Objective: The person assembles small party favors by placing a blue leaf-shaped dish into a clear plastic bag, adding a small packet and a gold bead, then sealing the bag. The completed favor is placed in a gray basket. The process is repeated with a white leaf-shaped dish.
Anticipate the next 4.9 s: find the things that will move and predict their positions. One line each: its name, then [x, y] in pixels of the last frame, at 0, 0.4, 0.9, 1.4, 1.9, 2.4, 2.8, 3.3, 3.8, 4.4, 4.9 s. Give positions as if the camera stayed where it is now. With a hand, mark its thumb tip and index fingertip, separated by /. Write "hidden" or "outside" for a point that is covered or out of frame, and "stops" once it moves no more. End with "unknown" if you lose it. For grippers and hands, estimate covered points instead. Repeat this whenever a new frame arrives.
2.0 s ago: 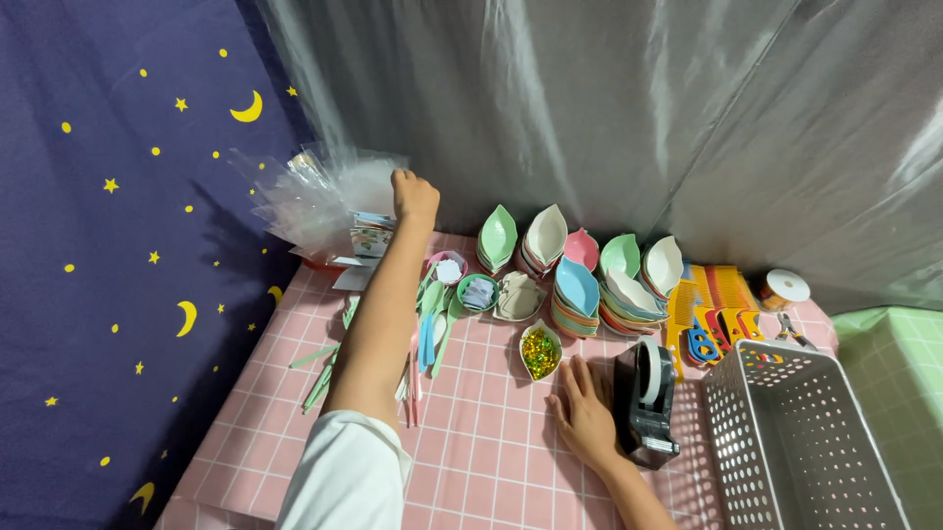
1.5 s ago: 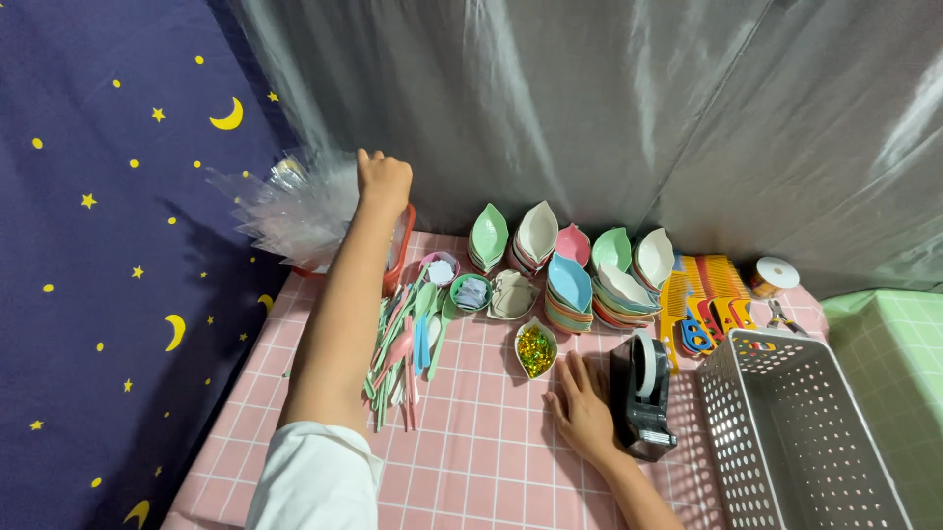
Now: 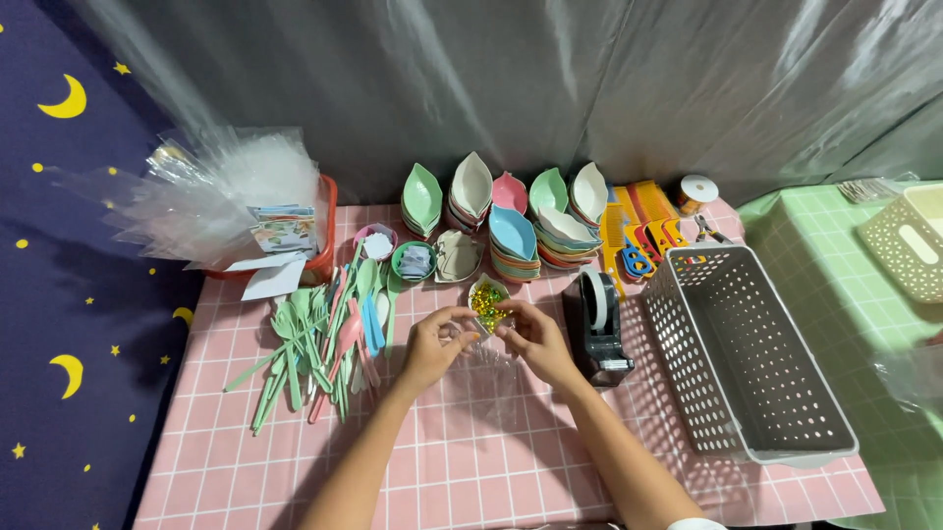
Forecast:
clear plastic bag: [483, 361] [486, 388] [488, 390] [477, 388] [477, 379] [468, 379] [466, 379] [465, 382] [475, 382] [478, 383] [470, 384]
blue leaf-shaped dish: [511, 231] [511, 231] [511, 231] [511, 231] [511, 231] [512, 231] [521, 215] [489, 297] [485, 317] [479, 326] [474, 317]
left hand: [476, 335]/[476, 315] [485, 353]/[470, 356] [481, 350]/[471, 363] [468, 337]/[469, 344] [461, 334]/[464, 345] [459, 331]/[459, 339] [461, 332]/[461, 339] [464, 337]/[465, 338] [472, 340]/[468, 339] [472, 328]/[459, 322] [465, 326]/[449, 320]
right hand: [494, 330]/[493, 305] [489, 350]/[496, 349] [496, 344]/[511, 363] [495, 345]/[507, 358] [528, 258]/[531, 254] [535, 241]/[538, 242] [548, 219]/[550, 219] [518, 275]/[490, 262] [503, 290]/[478, 282] [479, 294]/[471, 279] [487, 337]/[487, 273]

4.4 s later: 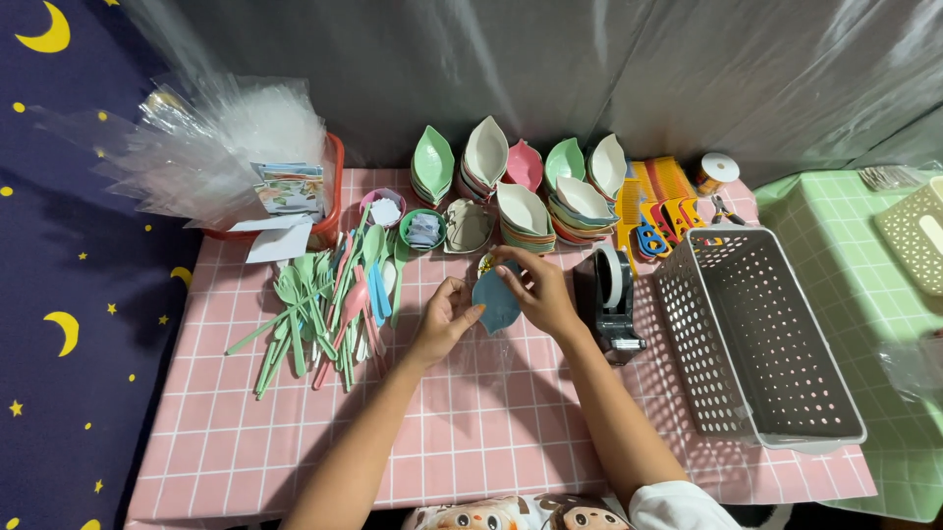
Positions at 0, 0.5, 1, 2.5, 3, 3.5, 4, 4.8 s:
small green cup of paper packets: [423, 230] [423, 230] [423, 230] [443, 258] stops
left hand: [486, 301]/[472, 293] [477, 298]/[461, 291] [453, 286]/[448, 274] [450, 282]/[429, 230] [435, 277]/[434, 271] [432, 263]/[430, 263] [450, 274]/[452, 267] [465, 278]/[465, 272]
right hand: [496, 266]/[489, 251] [501, 311]/[505, 245] [512, 302]/[516, 248] [523, 301]/[520, 248] [517, 307]/[507, 257] [510, 314]/[499, 263] stops

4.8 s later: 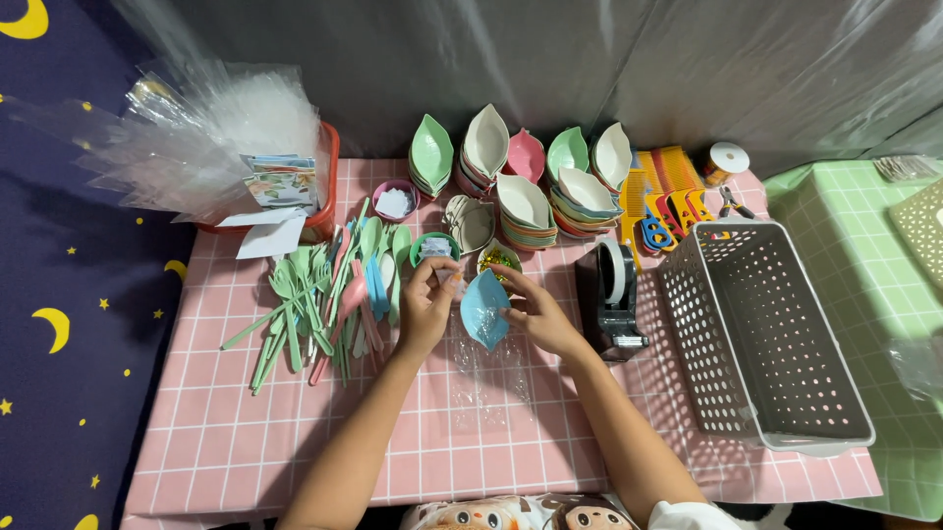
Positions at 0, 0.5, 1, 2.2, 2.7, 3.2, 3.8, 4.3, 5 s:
clear plastic bag: [489, 368] [489, 368] [488, 365] [491, 338] [493, 333] [492, 328] [490, 329] [488, 327] [480, 328]
blue leaf-shaped dish: [485, 309] [486, 309] [488, 308] [494, 309] [498, 307] [494, 319] [492, 323] [488, 327] [478, 334]
small white paper packet: [451, 280] [480, 288] [482, 300] [496, 312] [496, 311] [492, 321] [490, 323] [488, 327] [477, 334]
left hand: [458, 274]/[458, 269] [471, 283]/[474, 281] [481, 289]/[481, 288] [489, 310]/[488, 261] [478, 303]/[483, 269] [484, 299]/[489, 269] [487, 295]/[494, 274] [486, 292]/[495, 276] [475, 279]/[488, 272]
right hand: [504, 310]/[492, 259] [503, 312]/[493, 260] [504, 312]/[494, 259] [509, 294]/[502, 262] [513, 286]/[510, 262] [500, 293]/[501, 274] [501, 293]/[508, 282] [505, 289]/[512, 289] [510, 288]/[521, 282]

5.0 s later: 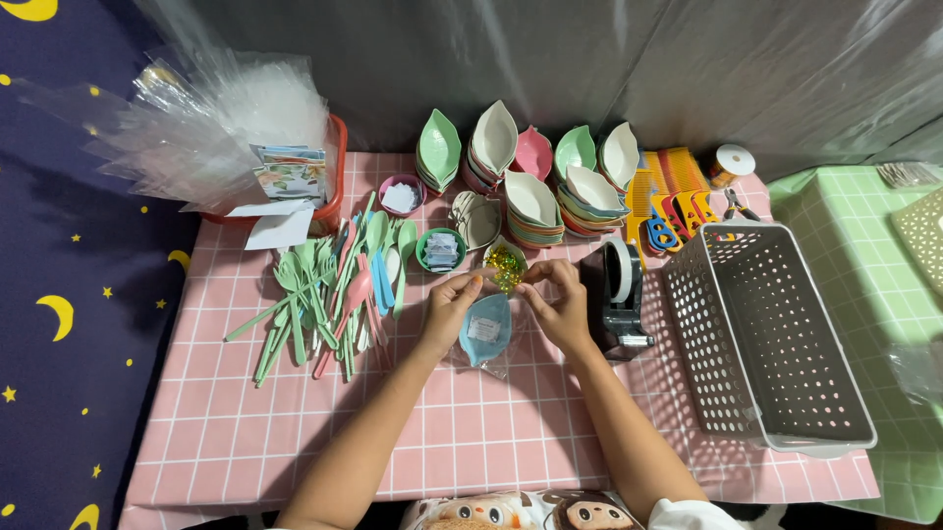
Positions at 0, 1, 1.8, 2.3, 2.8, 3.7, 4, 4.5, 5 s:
clear plastic bag: [486, 324] [498, 326] [499, 340] [495, 341] [496, 340] [508, 352] [513, 351] [509, 354] [507, 342]
blue leaf-shaped dish: [485, 330] [498, 334] [499, 348] [495, 348] [496, 346] [511, 356] [516, 360] [509, 358] [508, 347]
small white paper packet: [483, 330] [495, 329] [498, 347] [492, 342] hidden hidden hidden hidden hidden
left hand: [483, 274]/[496, 268] [506, 296]/[499, 280] [507, 298]/[507, 294] [500, 295]/[500, 294] [495, 293]/[497, 290] [499, 292]/[503, 287] [501, 291]/[504, 285] [499, 293]/[499, 286] [512, 305]/[516, 312]
right hand: [517, 285]/[528, 279] [517, 278]/[507, 282] [522, 279]/[509, 294] [504, 295]/[492, 292] [503, 294]/[495, 291] [501, 294]/[501, 310] [505, 296]/[510, 314] [489, 311]/[492, 316] [509, 293]/[487, 288]

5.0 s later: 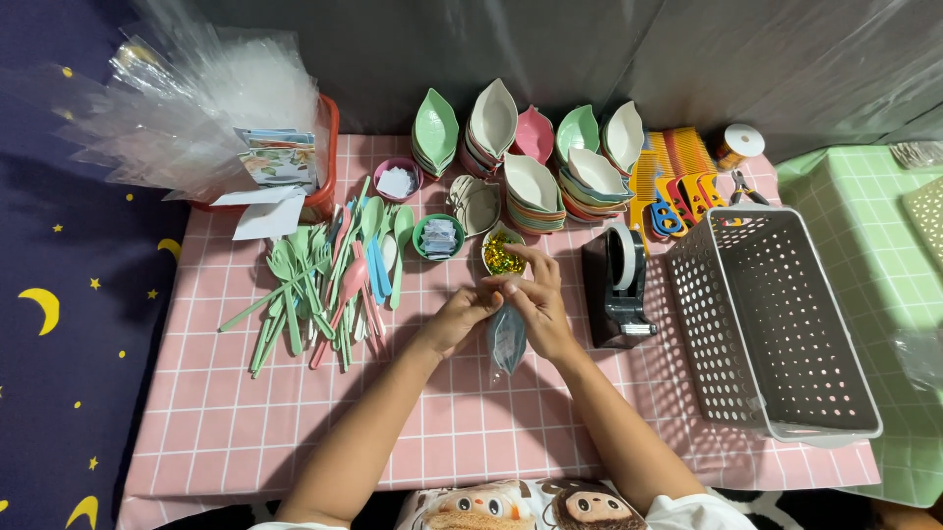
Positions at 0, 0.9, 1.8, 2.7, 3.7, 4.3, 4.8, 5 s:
clear plastic bag: [505, 333] [474, 334] [490, 315] [496, 328] [487, 318] stops
blue leaf-shaped dish: [507, 337] [474, 338] [491, 318] [496, 333] [487, 321] stops
small white paper packet: hidden [471, 352] [491, 333] [494, 343] [487, 331] [479, 323] stops
gold twist tie: hidden hidden [509, 261] [501, 287] [487, 281] stops
left hand: [511, 294]/[515, 301] [481, 292]/[490, 290] [477, 276]/[482, 276] [501, 299]/[500, 285] [485, 276]/[481, 272] stops
right hand: [508, 283]/[485, 277] [503, 256]/[500, 251] [510, 264]/[507, 253] [502, 277]/[499, 274] [494, 282]/[487, 280] [494, 284]/[492, 277] [494, 288]/[501, 262] [492, 287]/[501, 264]

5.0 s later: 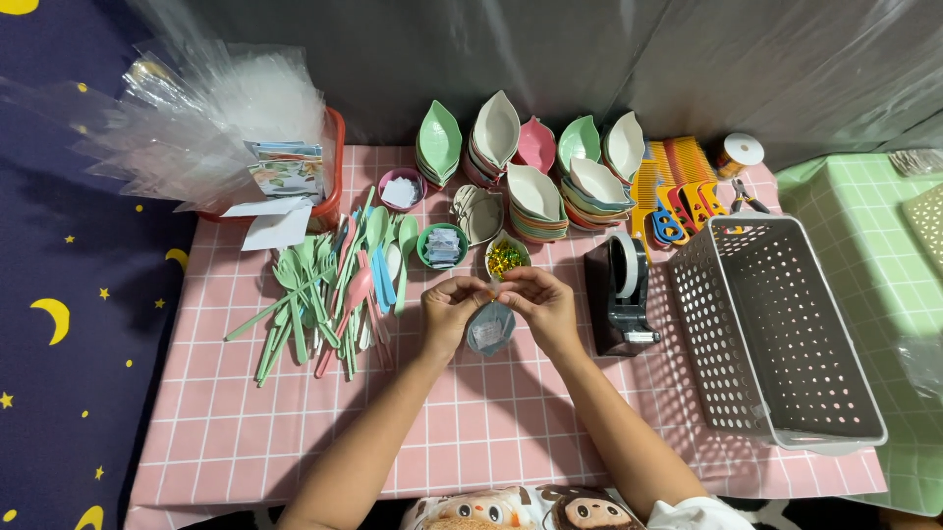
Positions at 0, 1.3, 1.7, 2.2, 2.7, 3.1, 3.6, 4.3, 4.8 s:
clear plastic bag: [489, 324] [497, 321] [495, 323] [493, 321] [493, 324] [498, 324] [505, 319] [503, 327] [498, 342]
blue leaf-shaped dish: [489, 327] [497, 324] [495, 325] [493, 324] [494, 327] [498, 326] [506, 322] [503, 332] [498, 346]
small white paper packet: [488, 333] [492, 332] [490, 333] [488, 329] [492, 331] [495, 332] [498, 337] [501, 343] [496, 358]
left hand: [496, 286]/[486, 283] [496, 287]/[493, 287] [498, 289]/[495, 291] [492, 286]/[494, 287] [495, 292]/[492, 284] [494, 297]/[496, 291] [501, 304]/[507, 291] [493, 289]/[502, 287] [510, 299]/[514, 291]
right hand: [497, 294]/[505, 272] [504, 286]/[505, 282] [500, 290]/[503, 285] [501, 290]/[503, 285] [495, 298]/[498, 294] [499, 292]/[501, 289] [508, 284]/[511, 279] [508, 276]/[509, 267] [503, 289]/[503, 281]

